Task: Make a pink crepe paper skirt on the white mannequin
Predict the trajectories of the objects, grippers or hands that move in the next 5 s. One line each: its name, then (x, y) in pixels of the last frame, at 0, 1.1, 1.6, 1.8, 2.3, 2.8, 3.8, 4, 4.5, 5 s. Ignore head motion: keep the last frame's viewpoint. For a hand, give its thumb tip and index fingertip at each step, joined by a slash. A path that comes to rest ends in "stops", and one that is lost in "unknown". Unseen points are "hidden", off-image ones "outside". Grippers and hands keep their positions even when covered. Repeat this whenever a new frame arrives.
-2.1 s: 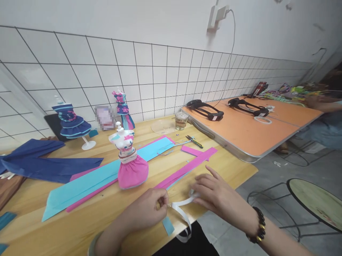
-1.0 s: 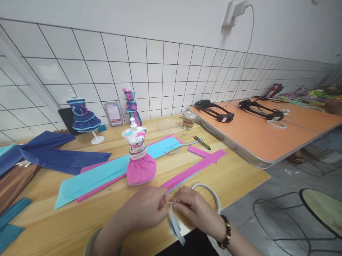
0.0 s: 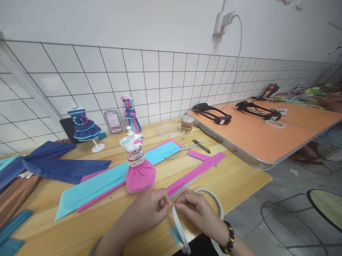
white mannequin with pink skirt: (137, 162) (136, 170) (143, 178) (144, 177) (145, 177) (146, 178) (145, 177) (146, 177) (145, 178) (143, 181)
white double-sided tape roll: (209, 203) (194, 202) (174, 192) stops
left hand: (165, 204)/(167, 209) (139, 166)/(135, 156) (146, 172)/(147, 162) (148, 173)/(148, 164) (148, 173)/(147, 165) (148, 173)/(148, 166) (148, 171)/(148, 166) (148, 171)/(147, 167) (149, 172)/(148, 169) (147, 173)/(145, 171)
right hand: (177, 204)/(176, 209) (173, 176)/(173, 183) (156, 172)/(158, 178) (154, 169)/(157, 176) (154, 168)/(157, 175) (155, 168)/(157, 175) (154, 170)/(157, 176) (155, 170)/(158, 177) (154, 169)/(157, 176) (152, 173)/(156, 180)

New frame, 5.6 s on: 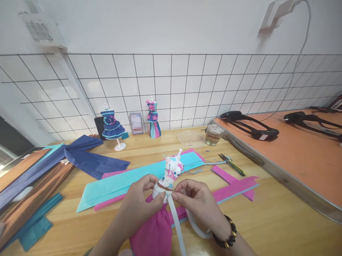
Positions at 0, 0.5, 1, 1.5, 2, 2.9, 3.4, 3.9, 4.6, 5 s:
white mannequin with pink skirt: (160, 199) (162, 201) (167, 204) (169, 207) (169, 206) (162, 196) (159, 183) (156, 181) (155, 181) (155, 179)
white double-sided tape roll: (199, 226) (200, 225) (202, 225) (198, 225) (196, 228) (187, 224) (180, 217) (180, 217) (180, 209) (187, 204)
left hand: (163, 192)/(163, 189) (167, 191)/(165, 190) (170, 193)/(174, 193) (173, 197)/(183, 199) (172, 199)/(177, 184) (166, 199)/(168, 192) (154, 189)/(161, 185) (154, 186)/(159, 181) (154, 185)/(158, 179) (153, 182)/(156, 175)
right hand: (171, 194)/(175, 196) (174, 196)/(177, 192) (177, 203)/(181, 192) (180, 209)/(178, 188) (177, 211)/(173, 186) (168, 193)/(175, 175) (170, 192)/(174, 201) (171, 216)/(184, 230) (174, 197)/(171, 191) (179, 199)/(174, 206)

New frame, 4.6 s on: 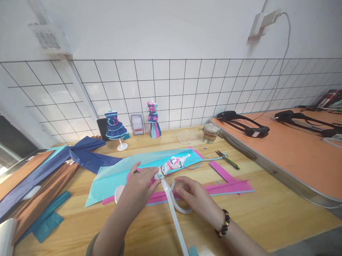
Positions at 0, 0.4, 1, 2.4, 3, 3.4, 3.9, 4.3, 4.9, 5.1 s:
white mannequin with pink skirt: (159, 174) (158, 172) (156, 174) (165, 183) (166, 187) (170, 195) (174, 193) (171, 190) (172, 180) (172, 181)
white double-sided tape roll: (182, 198) (188, 193) (193, 195) hidden hidden (192, 198) (192, 197) (188, 197) hidden hidden
left hand: (158, 177)/(161, 172) (157, 175)/(159, 169) (156, 175)/(160, 167) (168, 179)/(164, 171) (167, 182)/(166, 174) (168, 188)/(172, 182) (170, 185)/(178, 178) (163, 174)/(165, 178) (179, 206)/(183, 208) (176, 195)/(177, 181)
right hand: (176, 187)/(173, 184) (181, 188)/(177, 195) (183, 204)/(176, 202) (183, 174)/(191, 189) (182, 178)/(189, 191) (181, 191)/(177, 188) (185, 189)/(173, 188) (183, 187)/(173, 191) (181, 182)/(176, 192) (181, 181)/(175, 187)

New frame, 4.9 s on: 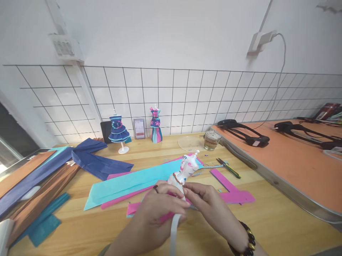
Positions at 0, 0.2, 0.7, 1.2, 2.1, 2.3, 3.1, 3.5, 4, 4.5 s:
white mannequin with pink skirt: (174, 185) (174, 187) (172, 185) (164, 179) (167, 185) (167, 186) (171, 191) (173, 196) (173, 189) (173, 189)
left hand: (182, 212)/(186, 214) (177, 201)/(180, 186) (169, 189)/(172, 183) (165, 184)/(164, 173) (166, 182)/(159, 174) (166, 183)/(160, 175) (172, 185)/(167, 177) (168, 177)/(168, 181) (166, 189)/(169, 199) (163, 189)/(170, 183)
right hand: (183, 188)/(178, 198) (183, 186)/(177, 193) (183, 189)/(180, 202) (182, 192)/(176, 195) (182, 182)/(181, 189) (181, 179)/(184, 189) (181, 184)/(180, 185) (183, 188)/(182, 198) (182, 183)/(185, 196) (185, 184)/(181, 192)

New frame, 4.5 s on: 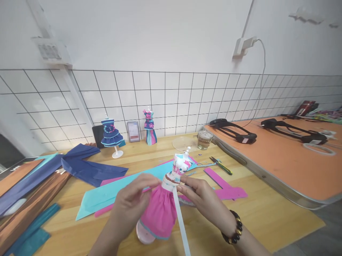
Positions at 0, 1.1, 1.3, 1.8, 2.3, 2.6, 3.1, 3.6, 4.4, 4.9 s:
white mannequin with pink skirt: (166, 191) (173, 187) (176, 185) (169, 182) (167, 180) (168, 178) (166, 178) (166, 177) (163, 177) (165, 180)
white double-sided tape roll: (186, 201) hidden hidden (181, 200) (179, 205) (178, 199) (176, 198) (175, 204) (170, 204) (171, 204)
black and yellow thread snips: (221, 166) (221, 166) (221, 166) (221, 166) (221, 166) (221, 166) (218, 162) (224, 159) (191, 184) (183, 188)
left hand: (156, 192)/(163, 185) (177, 189)/(184, 177) (181, 186)/(190, 178) (178, 184)/(184, 181) (175, 181)/(180, 182) (173, 180)/(179, 180) (170, 179)/(177, 174) (170, 178)/(173, 180) (169, 179)/(173, 182) (169, 182)/(174, 185)
right hand: (178, 185)/(175, 193) (187, 199)/(181, 187) (187, 203)/(183, 187) (181, 203)/(182, 217) (184, 209)/(186, 224) (206, 206)/(203, 212) (218, 166)/(219, 163) (227, 162)/(224, 161) (197, 187)/(204, 197) (189, 188)/(203, 200)

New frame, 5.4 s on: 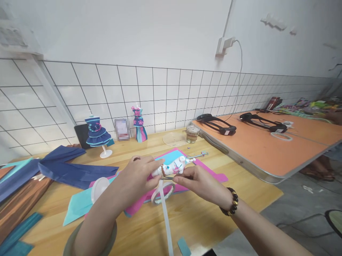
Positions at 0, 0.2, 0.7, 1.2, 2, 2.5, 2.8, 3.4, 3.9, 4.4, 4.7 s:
white mannequin with pink skirt: (156, 173) (155, 172) (155, 171) (140, 160) (138, 158) (137, 155) (135, 151) (130, 150) (107, 146) (103, 147) (113, 149)
white double-sided tape roll: (162, 193) (162, 193) (163, 192) (162, 187) (181, 181) (233, 164) (222, 162) (217, 163) (209, 164) stops
black and yellow thread snips: (169, 178) (169, 178) (168, 177) (171, 174) (198, 166) (239, 151) (223, 151) (218, 155) (209, 160) stops
long narrow pink crepe strip with blue edge: (179, 188) (179, 188) (179, 188) (179, 188) (179, 188) (179, 188) (179, 188) (179, 188) (182, 188) (178, 190) (165, 191)
left hand: (160, 173)/(165, 176) (159, 172)/(163, 175) (159, 171)/(164, 171) (150, 155)/(152, 145) (145, 151)/(145, 143) (141, 143)/(137, 138) (138, 140)/(132, 134) (133, 138)/(117, 124) (106, 138)/(94, 123) (102, 139)/(93, 127) (113, 140)/(107, 130)
right hand: (173, 178)/(189, 188) (173, 178)/(179, 189) (173, 177)/(173, 186) (175, 176)/(174, 181) (188, 175)/(192, 180) (232, 156)/(242, 163) (221, 155)/(221, 152) (207, 162)/(204, 158) (146, 198)/(143, 195) (146, 192)/(138, 193) (152, 185)/(151, 189)

